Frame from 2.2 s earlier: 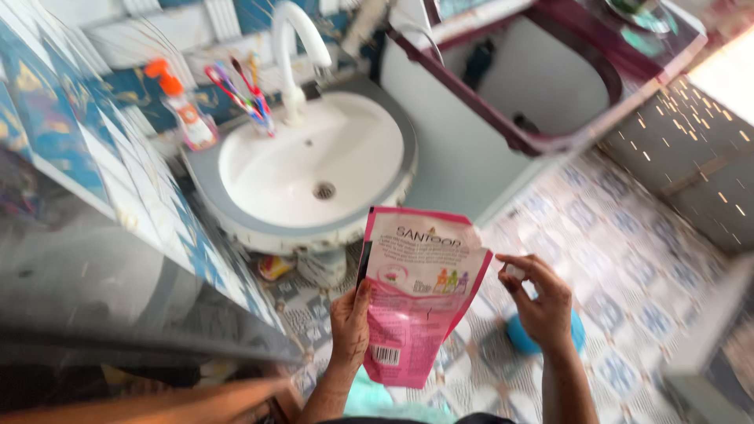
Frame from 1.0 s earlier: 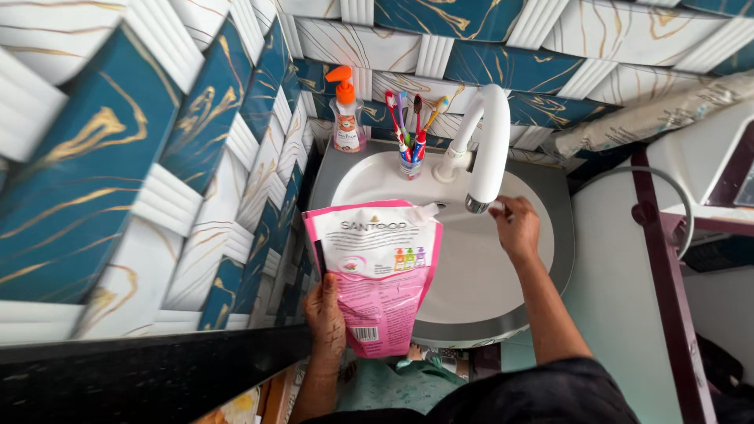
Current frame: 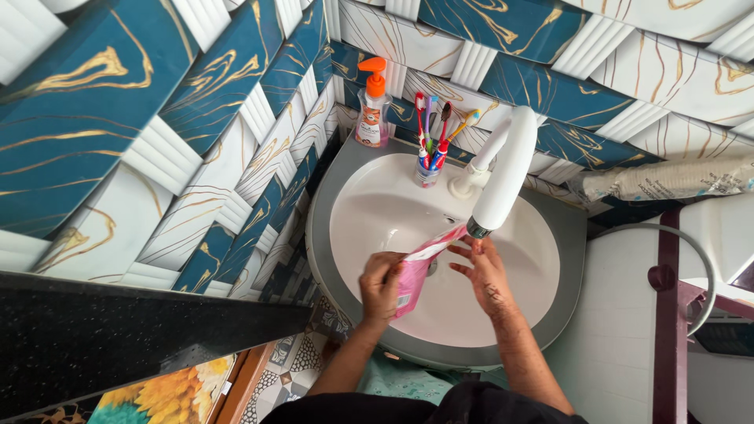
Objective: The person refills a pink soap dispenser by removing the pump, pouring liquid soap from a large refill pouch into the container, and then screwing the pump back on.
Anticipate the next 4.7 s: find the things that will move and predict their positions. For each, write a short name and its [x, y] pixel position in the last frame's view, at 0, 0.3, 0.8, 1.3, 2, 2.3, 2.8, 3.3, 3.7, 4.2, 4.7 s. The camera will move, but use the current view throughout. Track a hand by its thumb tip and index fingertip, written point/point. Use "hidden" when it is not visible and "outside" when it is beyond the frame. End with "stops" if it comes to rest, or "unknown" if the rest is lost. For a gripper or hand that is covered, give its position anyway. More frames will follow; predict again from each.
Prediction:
pink soap refill pouch: [415, 271] [419, 266] [423, 238] [326, 252] stops
clear pink soap dispenser bottle: [372, 121] [372, 121] [371, 110] [367, 118] [378, 253] [380, 264] [374, 262] [382, 261] [385, 272] [392, 276] [392, 271]
orange dispenser pump: [373, 75] [373, 75] [374, 69] [377, 87] [406, 229] [410, 236] [420, 238] [429, 239] [429, 255] [497, 251] [565, 253]
left hand: [403, 264]/[403, 260] [403, 266]/[405, 265] [394, 120]/[349, 96] [386, 121]/[365, 101] [404, 260]/[394, 240] [408, 285]/[406, 263] [396, 283]/[399, 255] [409, 278]/[410, 249] [408, 293]/[411, 261] [411, 298]/[418, 265] [408, 293]/[413, 256]
right hand: [476, 245]/[468, 231] [472, 239]/[473, 243] [480, 249]/[497, 237] [507, 265]/[524, 259] [397, 232]/[412, 235] [397, 237]/[413, 248] [416, 247]/[422, 238] [426, 255]/[458, 238] [426, 265]/[450, 235] [498, 265]/[520, 233] [564, 262]/[590, 237]

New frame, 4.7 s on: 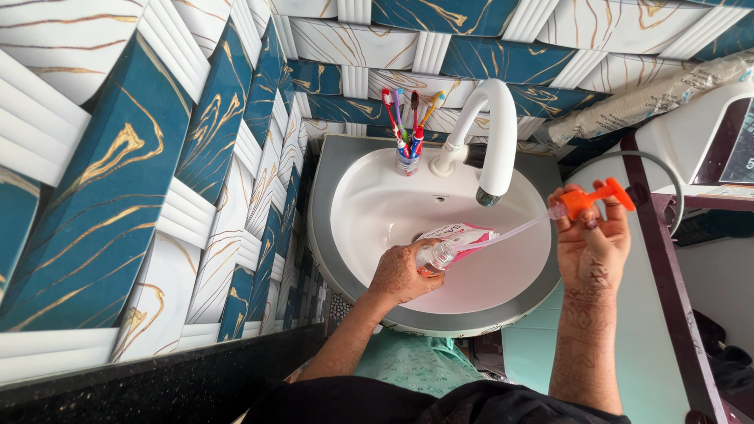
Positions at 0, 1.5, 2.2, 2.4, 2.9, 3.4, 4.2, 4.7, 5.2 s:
clear pink soap dispenser bottle: [424, 261] [431, 256] [426, 257] [427, 255] [422, 254] [420, 255] [411, 288] [412, 287] [412, 281]
orange dispenser pump: [591, 200] [602, 190] [613, 192] [585, 195] [619, 193] [602, 198] [494, 266] [467, 278] [540, 277]
left hand: [441, 278]/[435, 242] [443, 274]/[444, 238] [444, 270]/[441, 234] [445, 269]/[441, 233] [439, 265]/[434, 228] [439, 265]/[434, 226] [428, 293]/[421, 258] [424, 298]/[418, 264] [427, 290]/[419, 257]
right hand: [583, 209]/[598, 182] [586, 203]/[607, 176] [596, 207]/[621, 178] [571, 211]/[595, 179] [601, 205]/[629, 181] [585, 210]/[615, 184] [475, 265]/[501, 243] [455, 274]/[462, 264] [517, 261]/[522, 255]

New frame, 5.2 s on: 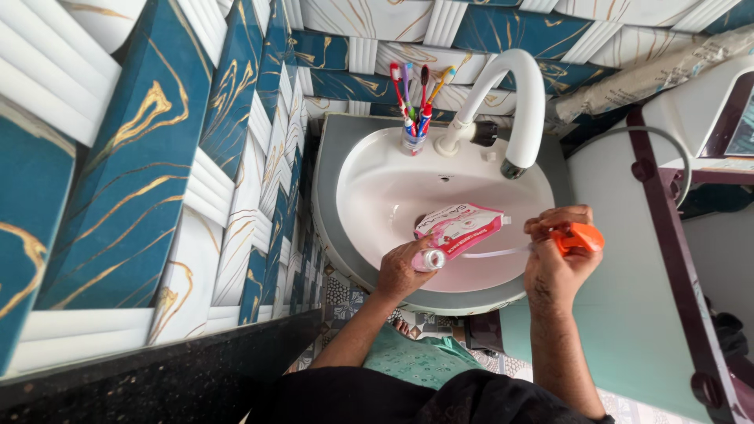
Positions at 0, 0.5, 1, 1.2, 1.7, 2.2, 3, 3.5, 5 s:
pink soap refill pouch: [459, 227] [459, 227] [459, 227] [459, 227] [464, 221] [486, 245] [496, 232] [526, 208] [536, 244]
clear pink soap dispenser bottle: [424, 260] [424, 255] [415, 252] [414, 252] [415, 253] [423, 253] [443, 238] [444, 230] [449, 247]
orange dispenser pump: [576, 240] [547, 223] [518, 239] [454, 220] stops
left hand: [438, 269]/[431, 236] [437, 264]/[429, 231] [431, 257]/[419, 225] [430, 256]/[416, 225] [431, 253]/[417, 226] [437, 258]/[429, 230] [471, 242]/[460, 225] [457, 233]/[450, 207] [469, 253]/[457, 232]
right hand: [538, 233]/[545, 226] [538, 227]/[541, 216] [530, 235]/[546, 215] [502, 250]/[529, 221] [474, 226]/[475, 225] [530, 232]/[520, 223] [499, 267]/[501, 229] [566, 225]/[558, 227] [584, 228]/[573, 226]

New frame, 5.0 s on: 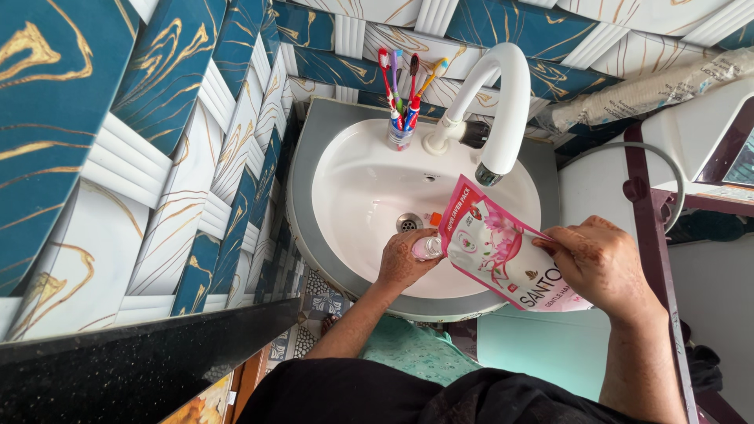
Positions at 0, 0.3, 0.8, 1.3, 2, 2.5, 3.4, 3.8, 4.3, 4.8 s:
pink soap refill pouch: [512, 253] [514, 254] [529, 252] [596, 235] [627, 232] [651, 244] [688, 249] [692, 240] [683, 245] [575, 235]
clear pink soap dispenser bottle: [424, 249] [426, 250] [431, 258] [456, 263] [463, 262] [461, 267] [490, 268] [493, 266] [493, 267] [394, 256]
left hand: [444, 257]/[434, 235] [444, 261]/[436, 237] [453, 267]/[443, 242] [485, 281]/[469, 238] [488, 286]/[474, 235] [488, 285]/[474, 245] [513, 288]/[506, 259] [516, 285]/[510, 252] [516, 288]/[508, 253] [426, 266]/[419, 236]
right hand: [557, 243]/[544, 240] [547, 242]/[542, 240] [563, 235]/[553, 232] [623, 196]/[610, 187] [640, 176]/[632, 164] [630, 194]/[615, 185] [674, 247]/[666, 234] [664, 242]/[677, 234] [657, 245]/[680, 245] [510, 275]/[520, 268]

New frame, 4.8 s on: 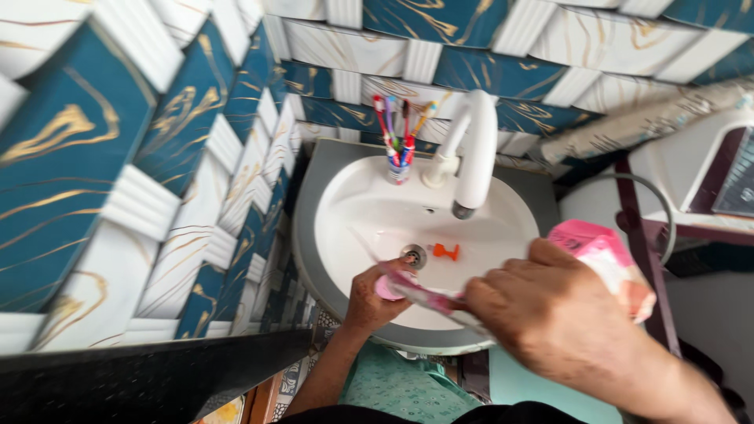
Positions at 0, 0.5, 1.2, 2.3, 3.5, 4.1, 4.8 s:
pink soap refill pouch: [518, 283] [373, 152] [383, 86] [392, 78] [387, 76] [395, 79] [406, 68]
clear pink soap dispenser bottle: [388, 287] [317, 191] [347, 142] [348, 150] [343, 157] [349, 158] [343, 165]
left hand: [419, 297]/[411, 267] [348, 193]/[328, 170] [375, 150]/[354, 125] [351, 130]/[350, 125] [358, 139]/[350, 127] [349, 145]/[335, 123] [346, 159]/[335, 140]
right hand: [482, 312]/[491, 306] [294, 130]/[307, 127] [337, 66]/[358, 59] [350, 65]/[362, 65] [337, 81]/[353, 74] [341, 88]/[351, 90] [349, 86]/[356, 82]

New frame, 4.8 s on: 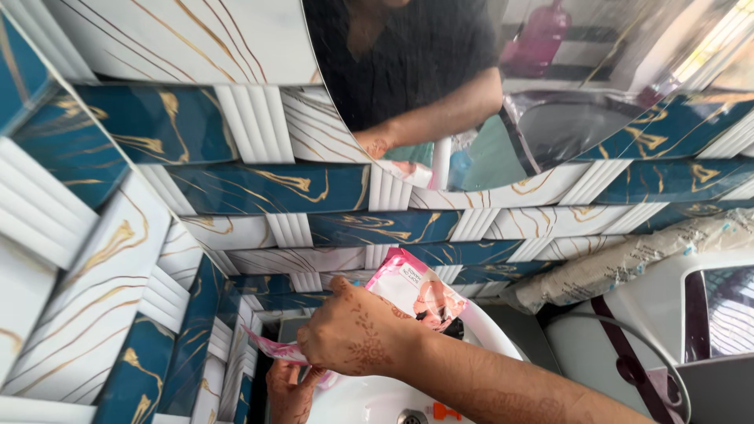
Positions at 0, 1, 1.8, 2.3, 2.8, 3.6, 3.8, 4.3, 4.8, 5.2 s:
pink soap refill pouch: [383, 309] [381, 306] [378, 304] [375, 306] [376, 311] [370, 295] [367, 295] [359, 284] [373, 350] [358, 357]
clear pink soap dispenser bottle: [324, 377] [331, 378] [332, 373] [331, 372] [332, 372] [323, 384] [319, 393] stops
left hand: [327, 366]/[309, 345] [332, 368]/[317, 342] [342, 368]/[314, 332] [341, 366]/[316, 337] [343, 366]/[317, 340] [335, 366]/[304, 328] [320, 366]/[277, 329] [289, 341]/[277, 332] [296, 334]/[283, 338] [281, 337]/[277, 341]
right hand: [324, 348]/[331, 341] [329, 342]/[337, 336] [338, 327]/[344, 323] [334, 330]/[343, 326] [332, 332]/[341, 328] [313, 334]/[332, 320] [315, 329]/[328, 318] [297, 341]/[310, 322] [369, 371]/[364, 333] [367, 340]/[363, 315]

